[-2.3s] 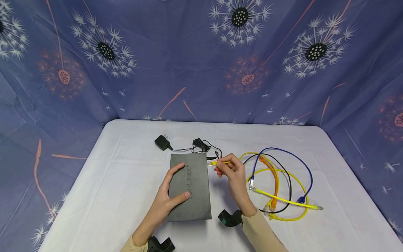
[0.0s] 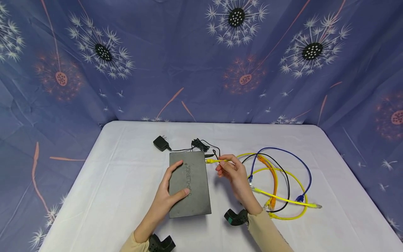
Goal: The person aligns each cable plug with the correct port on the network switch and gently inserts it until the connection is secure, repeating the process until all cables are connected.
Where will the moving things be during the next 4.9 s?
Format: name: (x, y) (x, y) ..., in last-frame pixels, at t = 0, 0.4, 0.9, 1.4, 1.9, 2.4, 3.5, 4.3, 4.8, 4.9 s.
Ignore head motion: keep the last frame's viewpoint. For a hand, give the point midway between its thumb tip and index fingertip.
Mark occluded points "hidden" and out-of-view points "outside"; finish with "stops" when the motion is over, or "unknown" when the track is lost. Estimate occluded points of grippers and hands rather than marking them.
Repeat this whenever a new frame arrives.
black ethernet cable: (286, 175) (286, 175) (286, 175) (286, 175) (286, 175) (285, 174) (283, 174) (280, 171) (277, 170) (276, 170)
right hand: (223, 161) (230, 162) (239, 164) (244, 166) (246, 167) (244, 166) (243, 166) (238, 171) (233, 173) (233, 174)

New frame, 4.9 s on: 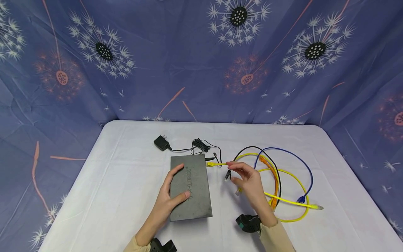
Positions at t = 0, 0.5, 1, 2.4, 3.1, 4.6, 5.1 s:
black ethernet cable: (278, 172) (276, 173) (271, 176) (280, 178) (283, 182) (278, 189) (280, 188)
right hand: (234, 174) (230, 174) (225, 173) (223, 172) (222, 174) (221, 174) (220, 171)

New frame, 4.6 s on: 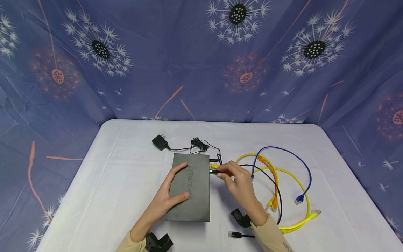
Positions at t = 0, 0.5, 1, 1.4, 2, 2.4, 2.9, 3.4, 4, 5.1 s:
dark gray network switch: (190, 187) (191, 187) (192, 183) (190, 180) (185, 177) (184, 178) (184, 179) (184, 179) (185, 180) (188, 182)
left hand: (191, 178) (193, 178) (192, 174) (189, 171) (184, 169) (182, 170) unknown
right hand: (220, 174) (219, 171) (220, 167) (225, 167) (250, 171) (253, 177) (250, 182) (246, 184) (245, 186) (243, 185)

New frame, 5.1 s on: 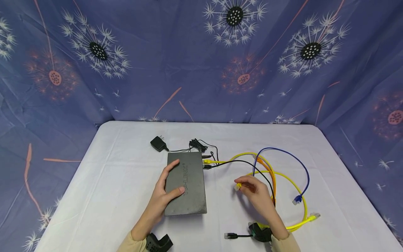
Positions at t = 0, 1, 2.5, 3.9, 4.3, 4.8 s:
yellow ethernet cable: (300, 191) (297, 195) (288, 197) (289, 199) stops
right hand: (241, 186) (237, 179) (221, 172) (214, 173) stops

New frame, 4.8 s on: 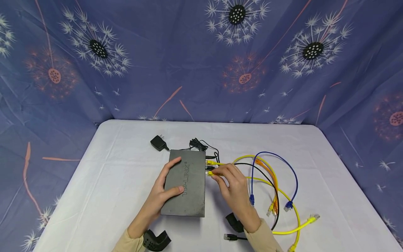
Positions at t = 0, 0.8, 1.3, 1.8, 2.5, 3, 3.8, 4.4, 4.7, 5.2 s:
right hand: (215, 174) (213, 173) (213, 173) (216, 174) (230, 176) (239, 179) (250, 186) (256, 191) (255, 193) (250, 194)

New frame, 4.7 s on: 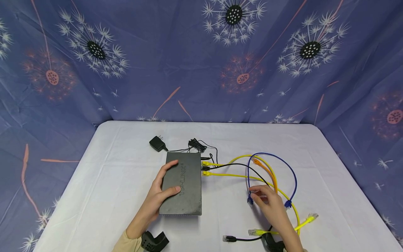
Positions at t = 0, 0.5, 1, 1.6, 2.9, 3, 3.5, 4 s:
blue ethernet cable: (275, 155) (274, 156) (273, 155) (272, 157) (266, 159) (266, 159) (264, 162) (262, 165)
right hand: (254, 193) (249, 193) (249, 192) (249, 192) (241, 191) (240, 191) (232, 191) (227, 189)

